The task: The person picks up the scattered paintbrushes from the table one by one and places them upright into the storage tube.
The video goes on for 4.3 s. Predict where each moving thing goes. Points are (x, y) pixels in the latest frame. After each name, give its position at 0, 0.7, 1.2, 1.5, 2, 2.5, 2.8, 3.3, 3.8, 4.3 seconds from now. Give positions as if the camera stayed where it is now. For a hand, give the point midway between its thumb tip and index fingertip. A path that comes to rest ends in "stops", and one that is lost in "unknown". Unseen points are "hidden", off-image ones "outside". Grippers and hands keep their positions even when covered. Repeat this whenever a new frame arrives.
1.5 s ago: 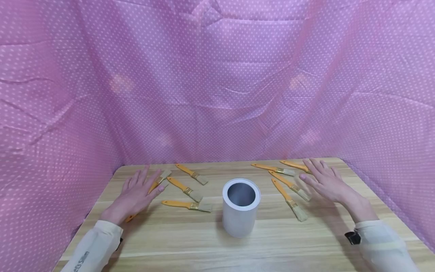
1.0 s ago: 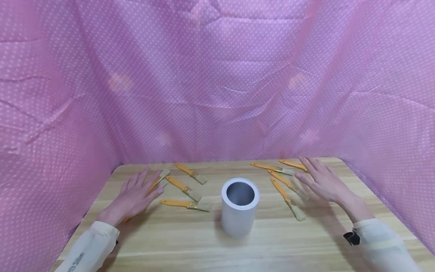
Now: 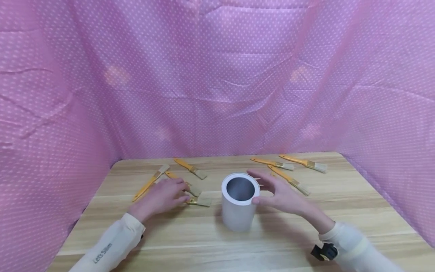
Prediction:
white cylindrical storage tube: (239, 202) (234, 204) (229, 202) (227, 199) (223, 194) (223, 195) (224, 196) (223, 194) stops
orange-handled paintbrush: (190, 201) (195, 198) (193, 181) (193, 164) (205, 153) (217, 166) (226, 179) (240, 186) stops
left hand: (187, 195) (195, 201) (197, 181) (195, 162) (202, 147) (211, 158) (215, 168) (211, 166) (195, 164) (187, 181)
right hand: (246, 185) (240, 189) (235, 186) (232, 184) (228, 180) stops

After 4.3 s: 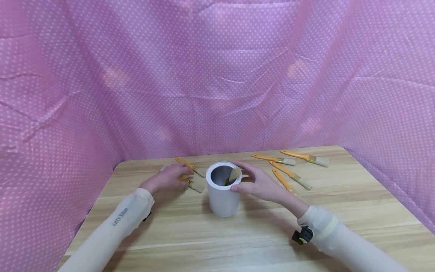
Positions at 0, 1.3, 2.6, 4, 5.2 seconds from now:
orange-handled paintbrush: (188, 182) (189, 181) (199, 155) (231, 178) hidden
left hand: (188, 179) (190, 182) (200, 149) (224, 174) (163, 172)

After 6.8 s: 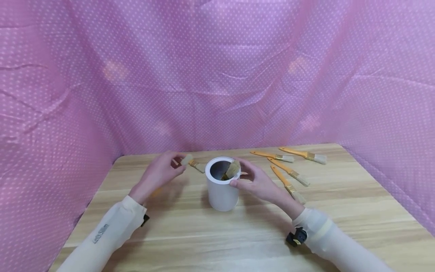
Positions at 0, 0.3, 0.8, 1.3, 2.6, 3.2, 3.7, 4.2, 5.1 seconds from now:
orange-handled paintbrush: (173, 175) (185, 168) (201, 160) (215, 152) hidden hidden hidden hidden hidden
orange-handled paintbrush: (164, 172) (164, 172) (164, 172) (164, 172) (164, 172) (164, 172) (164, 172) (159, 172) (166, 162)
left hand: (183, 162) (190, 155) (200, 147) (209, 143) (218, 160) (183, 159) (163, 159) (158, 172) (167, 163)

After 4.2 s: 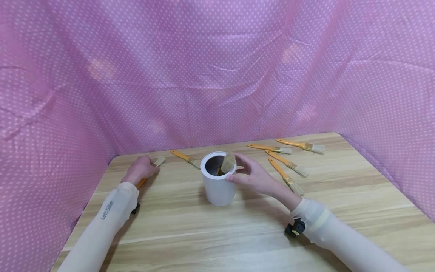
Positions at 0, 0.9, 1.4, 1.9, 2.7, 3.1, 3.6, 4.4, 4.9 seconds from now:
orange-handled paintbrush: (149, 173) (157, 162) (180, 147) (197, 141) (218, 160) (221, 167) hidden hidden hidden
left hand: (153, 171) (161, 162) (183, 145) (196, 138) (214, 157) (214, 159) (198, 148) (193, 166) (188, 169)

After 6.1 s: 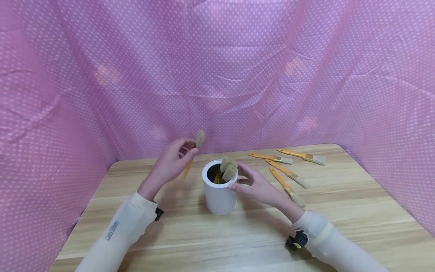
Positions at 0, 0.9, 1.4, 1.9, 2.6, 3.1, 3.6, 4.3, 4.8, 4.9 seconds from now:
orange-handled paintbrush: (194, 153) (214, 163) (219, 173) hidden hidden hidden hidden hidden hidden hidden
orange-handled paintbrush: (303, 156) (303, 156) (303, 156) (303, 156) (303, 156) (304, 157) (304, 157) (303, 152) (298, 147) (294, 145)
left hand: (194, 147) (211, 162) (210, 163) (216, 172) (217, 175) stops
right hand: (226, 173) (225, 173) (226, 173) (227, 174) (275, 152) (303, 156) (311, 159) (308, 153) (299, 141) (297, 138)

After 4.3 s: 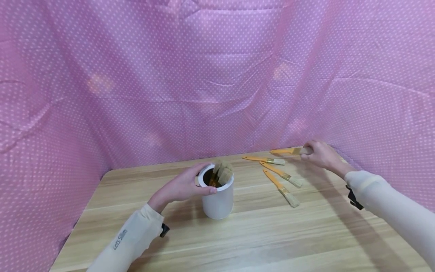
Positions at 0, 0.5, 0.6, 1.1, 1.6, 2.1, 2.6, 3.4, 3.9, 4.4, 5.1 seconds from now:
orange-handled paintbrush: (294, 151) (288, 146) (284, 144) (259, 128) (219, 155) (211, 167) (212, 172) hidden hidden hidden hidden
orange-handled paintbrush: (281, 188) (281, 188) (281, 188) (281, 188) (281, 188) (281, 188) (281, 188) (281, 188) (280, 188) (280, 187) (275, 174)
right hand: (299, 152) (289, 141) (287, 138) (265, 120) (223, 145) (206, 162) (209, 156) (263, 173) (279, 198) (280, 198) (279, 175)

